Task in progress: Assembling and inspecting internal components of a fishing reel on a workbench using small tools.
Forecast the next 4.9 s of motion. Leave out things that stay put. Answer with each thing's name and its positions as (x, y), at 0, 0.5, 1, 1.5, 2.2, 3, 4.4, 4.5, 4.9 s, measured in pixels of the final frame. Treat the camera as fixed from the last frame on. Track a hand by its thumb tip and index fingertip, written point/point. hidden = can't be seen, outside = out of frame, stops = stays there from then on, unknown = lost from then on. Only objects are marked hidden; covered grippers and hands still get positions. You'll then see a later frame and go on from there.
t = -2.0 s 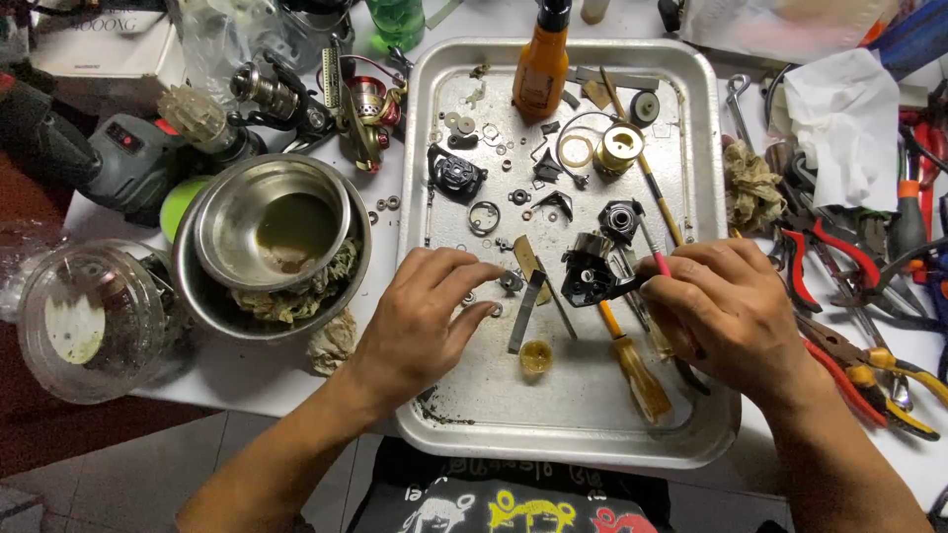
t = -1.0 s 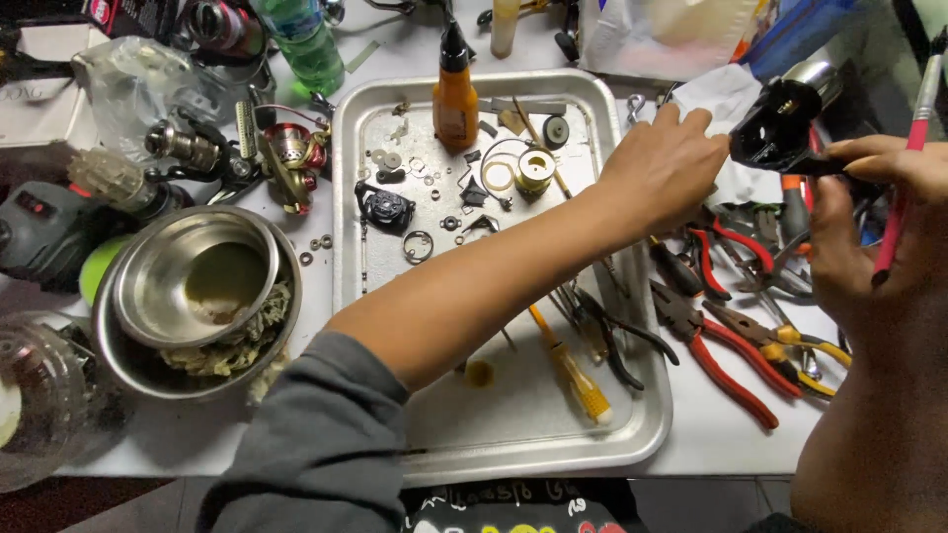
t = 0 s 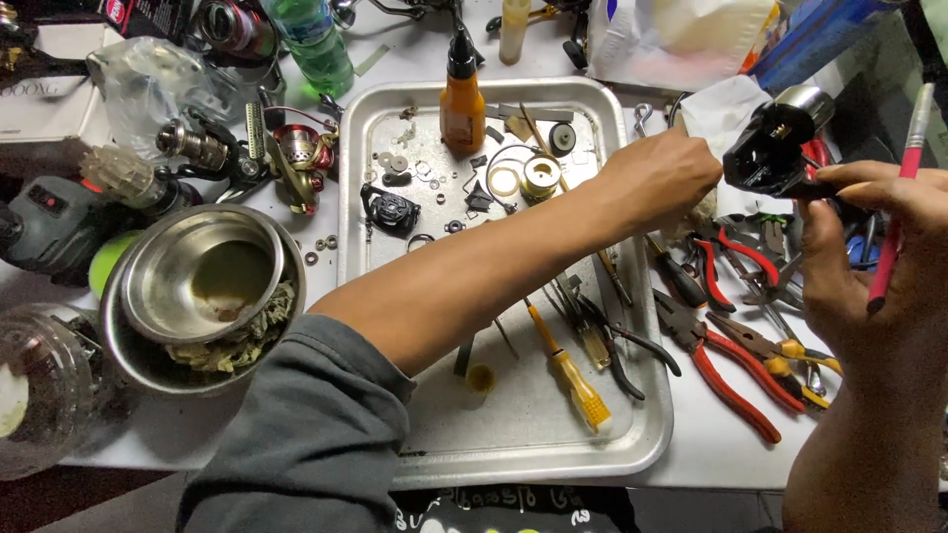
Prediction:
black fishing reel body: (773, 145) (702, 179) (558, 251) (382, 241) (306, 228) (385, 250) (332, 226) stops
pink-handled small brush: (901, 204) (831, 218) (667, 273) (551, 272) (530, 306) (520, 389) (537, 406) stops
left hand: (697, 185)/(672, 197) (701, 222)/(707, 196) (494, 159)/(589, 187) (312, 179)/(425, 178) (201, 188)/(334, 153) (318, 206)/(415, 191) (244, 192)/(347, 169) stops
right hand: (828, 199)/(859, 200) (757, 217)/(797, 221) (627, 260)/(633, 281) (578, 311)/(517, 265) (543, 330)/(541, 304) (515, 404)/(541, 399) (451, 347)/(467, 341) (446, 341)/(460, 335) (461, 348)/(469, 332)

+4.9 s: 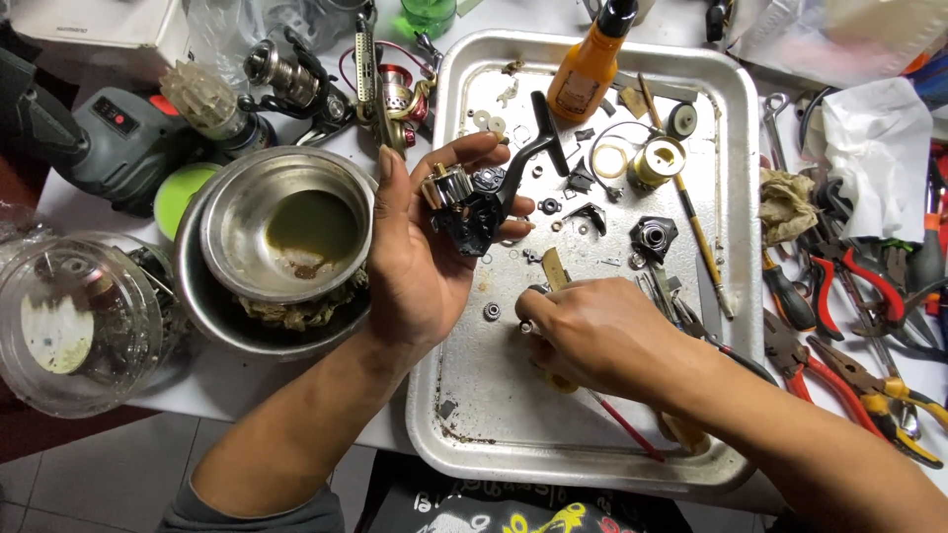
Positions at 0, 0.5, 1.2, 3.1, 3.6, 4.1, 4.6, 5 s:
black fishing reel body: (468, 213) (506, 229) (519, 227) (476, 186) (466, 186) (496, 204) (511, 217) (500, 213)
small metal ring bearing: (526, 327) (618, 278) (623, 258) (502, 353) stops
left hand: (385, 159)/(493, 142) (461, 179)/(534, 166) (465, 177)/(545, 166) (393, 154)/(483, 113) (381, 154)/(462, 102) (451, 166)/(503, 130) (467, 166)/(532, 146) (460, 161)/(516, 137)
right hand: (541, 343)/(555, 328) (631, 301)/(632, 273) (638, 264)/(628, 255) unknown

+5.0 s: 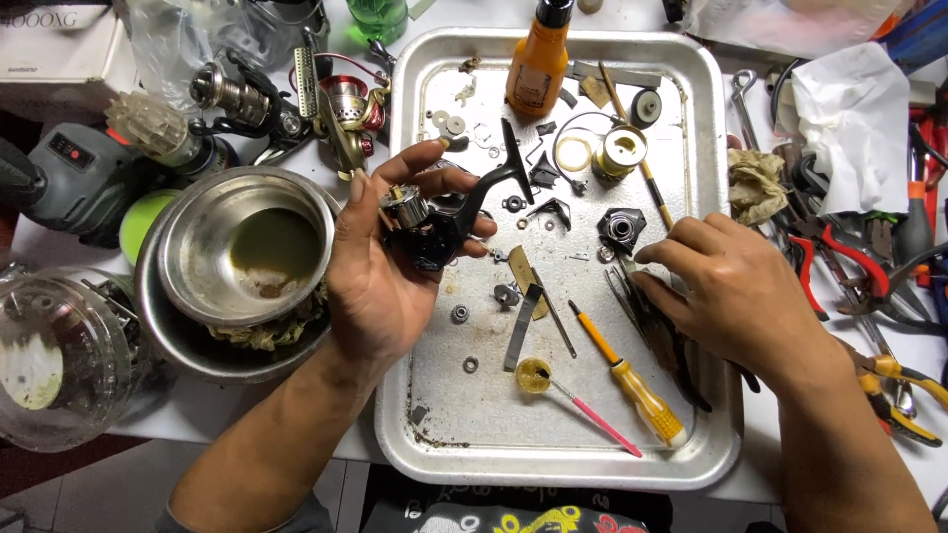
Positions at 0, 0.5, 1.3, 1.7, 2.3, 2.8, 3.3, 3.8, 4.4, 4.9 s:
black fishing reel body: (428, 231) (431, 229) (414, 212) (414, 217) (427, 221) (436, 238) (421, 229) (389, 215) (382, 211) (394, 209)
left hand: (374, 184)/(442, 151) (382, 183)/(433, 185) (357, 170)/(402, 166) (358, 167)/(408, 171) (366, 177)/(417, 173) (378, 193)/(428, 188) (347, 185)/(407, 177) (298, 177)/(368, 159) (294, 175)/(365, 156) (306, 175)/(376, 158)
right hand: (635, 276)/(648, 263) (629, 276)/(638, 259) (621, 280)/(629, 264) (613, 284)/(623, 269) (573, 325)/(577, 302) (464, 366)/(473, 374) (467, 366)/(474, 371) (548, 290)/(538, 276) (557, 301)/(547, 266) (505, 306)/(504, 278)

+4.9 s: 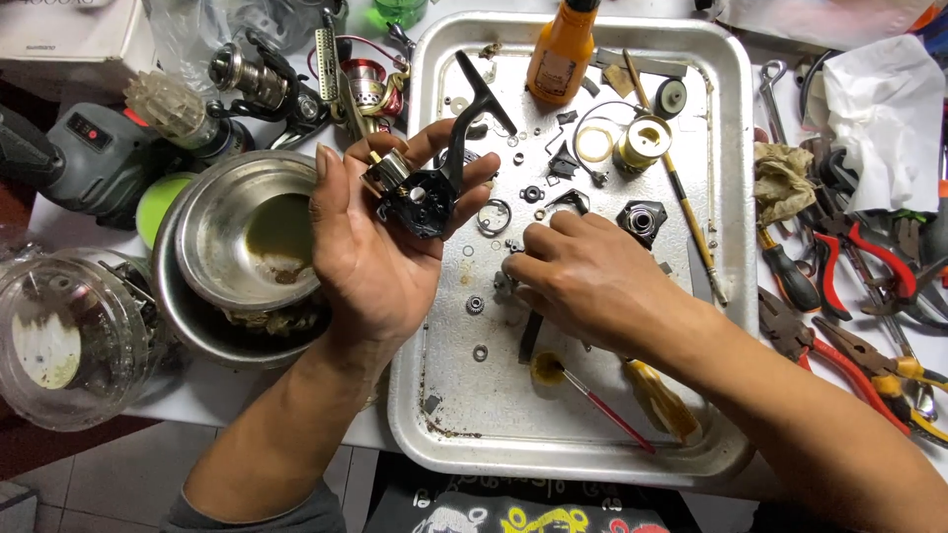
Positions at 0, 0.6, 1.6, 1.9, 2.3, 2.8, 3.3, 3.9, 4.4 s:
black fishing reel body: (416, 195) (379, 189) (444, 181) (451, 176) (460, 178) (460, 181) (422, 188) (259, 183) (210, 172)
left hand: (330, 159)/(398, 143) (285, 170)/(357, 144) (389, 152)/(422, 138) (411, 150)/(435, 138) (414, 150)/(443, 140) (409, 153)/(442, 144) (349, 165)/(402, 158) (112, 200)/(198, 121) (71, 199)/(141, 112)
right hand: (520, 298)/(520, 269) (634, 310)/(658, 294) (735, 191)/(756, 183) (762, 181)/(782, 167) (750, 198)/(778, 192) (735, 208)/(783, 232) (741, 206)/(780, 229) (736, 207)/(780, 226) (727, 204)/(773, 230)

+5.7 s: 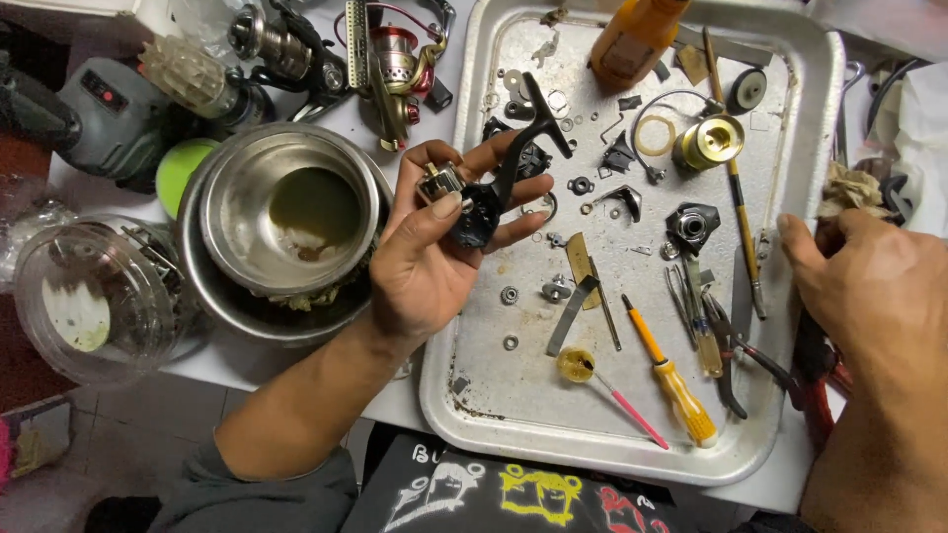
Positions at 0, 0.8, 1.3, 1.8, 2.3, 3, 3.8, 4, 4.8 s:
black fishing reel body: (468, 209) (483, 217) (526, 240) (567, 258) (575, 275) (503, 212) (459, 180) (431, 173) (584, 272)
left hand: (455, 205)/(457, 161) (458, 187)/(472, 167) (492, 218)/(519, 192) (566, 298)/(568, 240) (550, 274)/(571, 237) (467, 215)/(470, 163) (434, 207)/(412, 147) (408, 210)/(374, 156) (566, 308)/(589, 247)
right hand: (791, 217)/(833, 256) (700, 243)/(732, 231) (719, 226)/(733, 217) (695, 239)/(709, 229) (676, 265)/(706, 177) (749, 238)/(774, 173) (705, 236)/(721, 183) (694, 229)/(708, 176) (731, 226)/(744, 180)

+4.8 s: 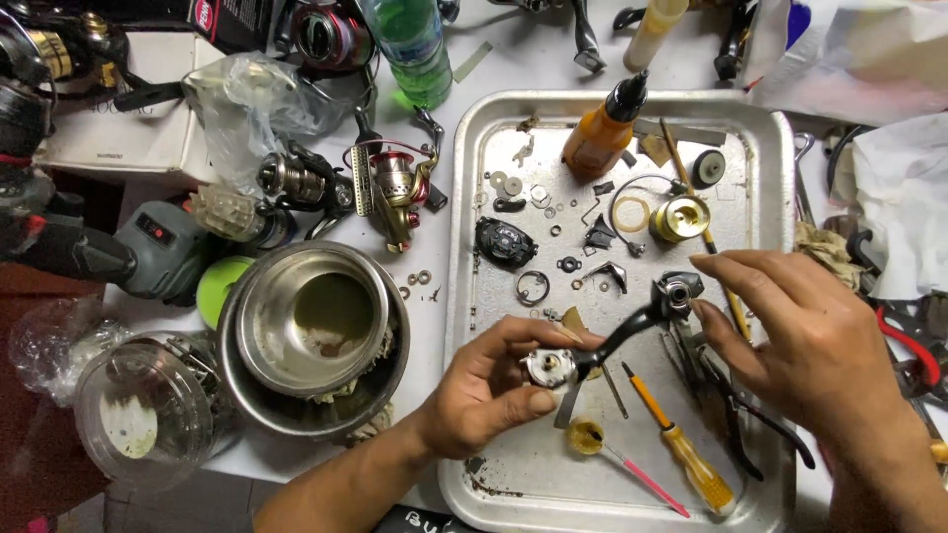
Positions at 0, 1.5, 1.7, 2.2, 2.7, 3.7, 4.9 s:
black fishing reel body: (560, 364) (579, 368) (574, 366) (568, 377) (571, 372) (560, 369) (571, 422)
left hand: (548, 398)/(562, 341) (574, 400)/(589, 347) (574, 403)/(577, 344) (559, 366)/(579, 343) (550, 351)/(571, 346) (529, 330)/(560, 353) (580, 391)/(585, 407)
right hand: (697, 301)/(700, 261) (670, 348)/(658, 323) (669, 353)/(656, 329) (651, 350)/(678, 392) (661, 334)/(688, 382) (645, 353)/(693, 411) (626, 422)/(616, 405)

